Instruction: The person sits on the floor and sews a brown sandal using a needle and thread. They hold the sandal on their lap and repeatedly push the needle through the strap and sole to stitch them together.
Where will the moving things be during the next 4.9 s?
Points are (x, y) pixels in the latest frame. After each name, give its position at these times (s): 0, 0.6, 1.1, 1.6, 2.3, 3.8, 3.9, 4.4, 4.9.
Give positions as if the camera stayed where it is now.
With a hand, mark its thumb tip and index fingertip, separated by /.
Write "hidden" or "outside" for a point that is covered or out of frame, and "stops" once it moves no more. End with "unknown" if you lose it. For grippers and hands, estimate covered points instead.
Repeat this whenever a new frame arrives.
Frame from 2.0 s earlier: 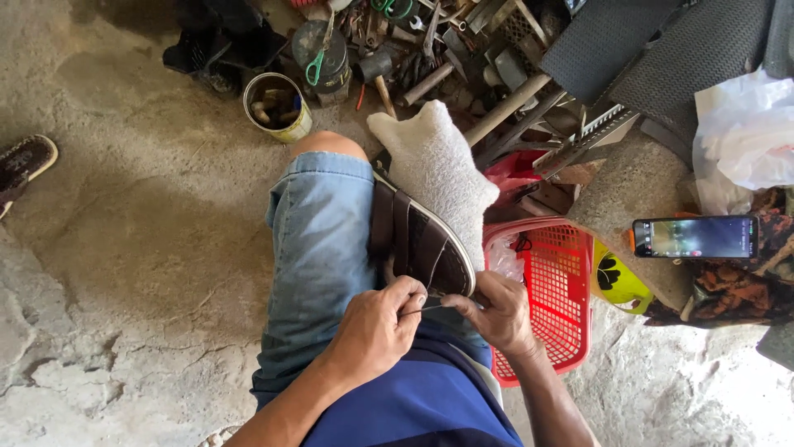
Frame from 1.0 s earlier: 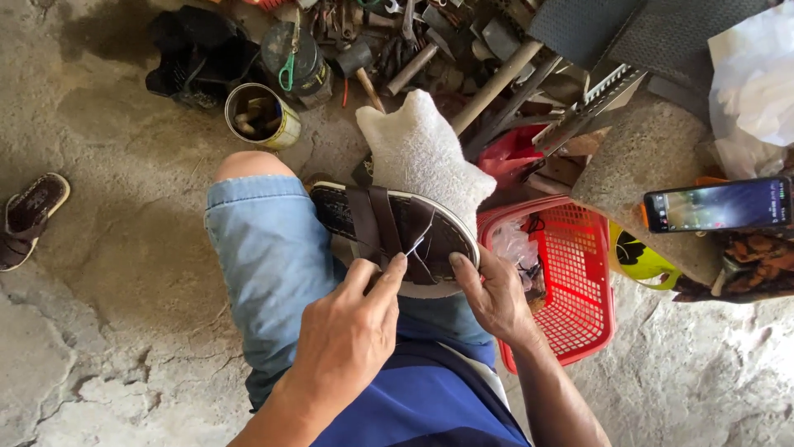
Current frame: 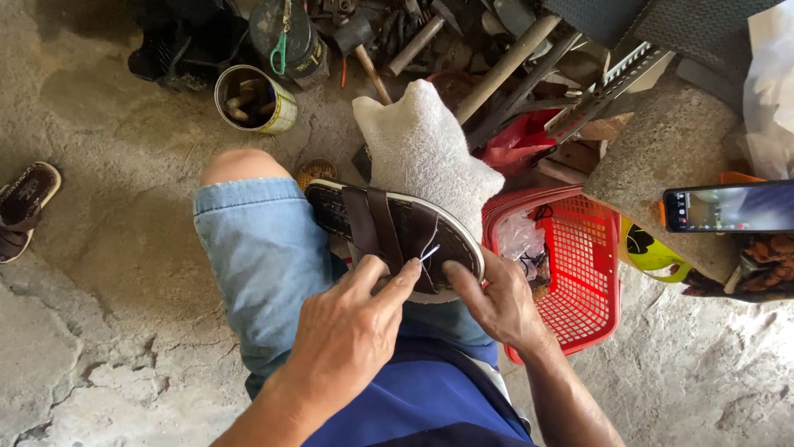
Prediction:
brown sandal with white sole edge: (397, 231) (402, 234) (399, 231) (397, 228) (387, 232) (357, 261) (354, 261) (356, 269) (347, 288)
metal sewing awl needle: (423, 256) (414, 265) hidden hidden hidden (342, 262) (331, 267) (264, 316) (319, 291)
left hand: (396, 297)/(418, 259) (403, 290)/(428, 250) (404, 289)/(432, 247) (413, 276)/(434, 241) (371, 266)/(391, 239) (357, 271)/(322, 280) (349, 274)/(306, 285) (303, 309)/(260, 330) (297, 304)/(307, 329)
right hand: (453, 266)/(461, 281) (438, 277)/(456, 281) (438, 274)/(454, 277) (439, 272)/(451, 274) (395, 276)/(415, 268) (393, 278)/(383, 247) (389, 276)/(381, 247) (400, 309)/(381, 306) (390, 333)/(382, 321)

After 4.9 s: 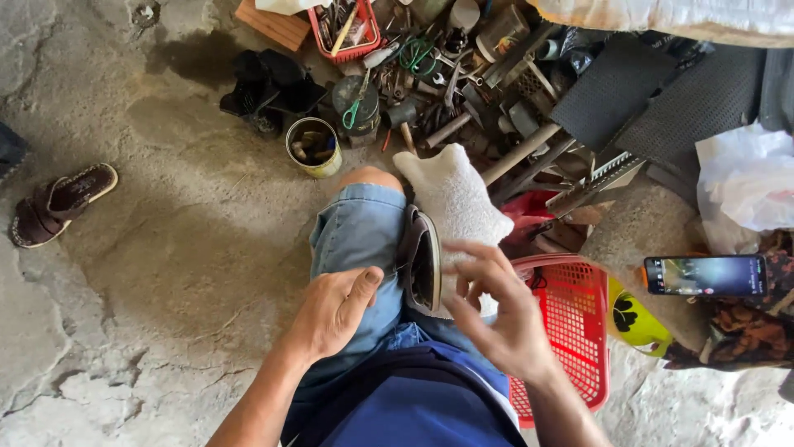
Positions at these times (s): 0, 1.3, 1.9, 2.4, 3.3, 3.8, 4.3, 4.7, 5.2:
brown sandal with white sole edge: (422, 258) (418, 262) (431, 258) (430, 257) (422, 263) (422, 263) (442, 264) (446, 254) (433, 251)
metal sewing awl needle: (382, 273) (389, 314) (422, 294) (424, 292) (415, 300) (410, 304) (446, 297) (441, 267) (474, 264)
left hand: (372, 273)/(359, 312) (413, 312)/(398, 327) (398, 286)/(409, 282) (413, 287)/(418, 282) (381, 296)/(380, 271) (411, 301)/(406, 302) (431, 295)/(439, 294) (425, 294)/(432, 272) (451, 296)/(468, 267)
right hand: (451, 299)/(447, 286) (421, 305)/(439, 285) (444, 300)/(458, 304) (443, 302)/(455, 301) (517, 282)/(527, 267) (498, 298)/(484, 319) (449, 321)/(466, 310) (497, 295)/(505, 317) (490, 279)/(487, 296)

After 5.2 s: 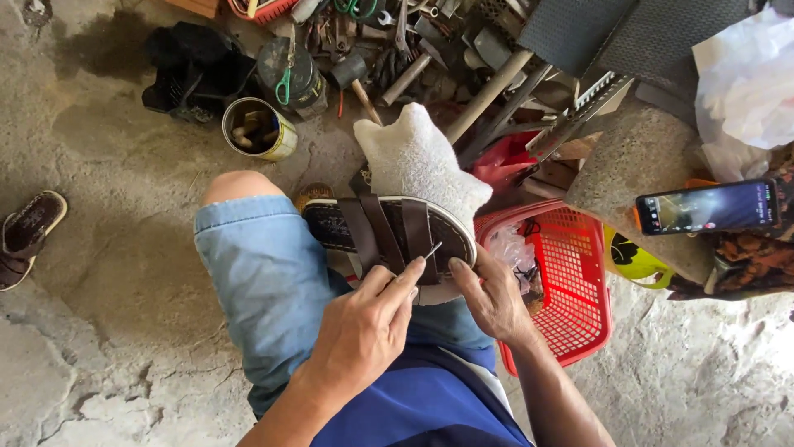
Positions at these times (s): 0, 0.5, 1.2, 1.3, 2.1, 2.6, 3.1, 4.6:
brown sandal with white sole edge: (391, 237) (394, 234) (401, 232) (402, 236) (411, 227) (361, 270) (288, 332) (409, 359)
metal sewing awl needle: (429, 253) (432, 247) (423, 249) (419, 252) (381, 276) (356, 292) (278, 354) (396, 380)
left hand: (409, 294)/(423, 259) (411, 287)/(426, 251) (400, 288)/(422, 249) (410, 285)/(428, 247) (428, 271)/(443, 239) (355, 308)/(351, 289) (280, 366)/(279, 360) (396, 392)/(400, 380)
right hand: (456, 261)/(458, 277) (459, 260)/(460, 275) (439, 264)/(457, 277) (440, 267)/(457, 279) (444, 269)/(453, 271) (466, 250)/(474, 222) (345, 388)/(344, 386) (464, 370)/(459, 337)

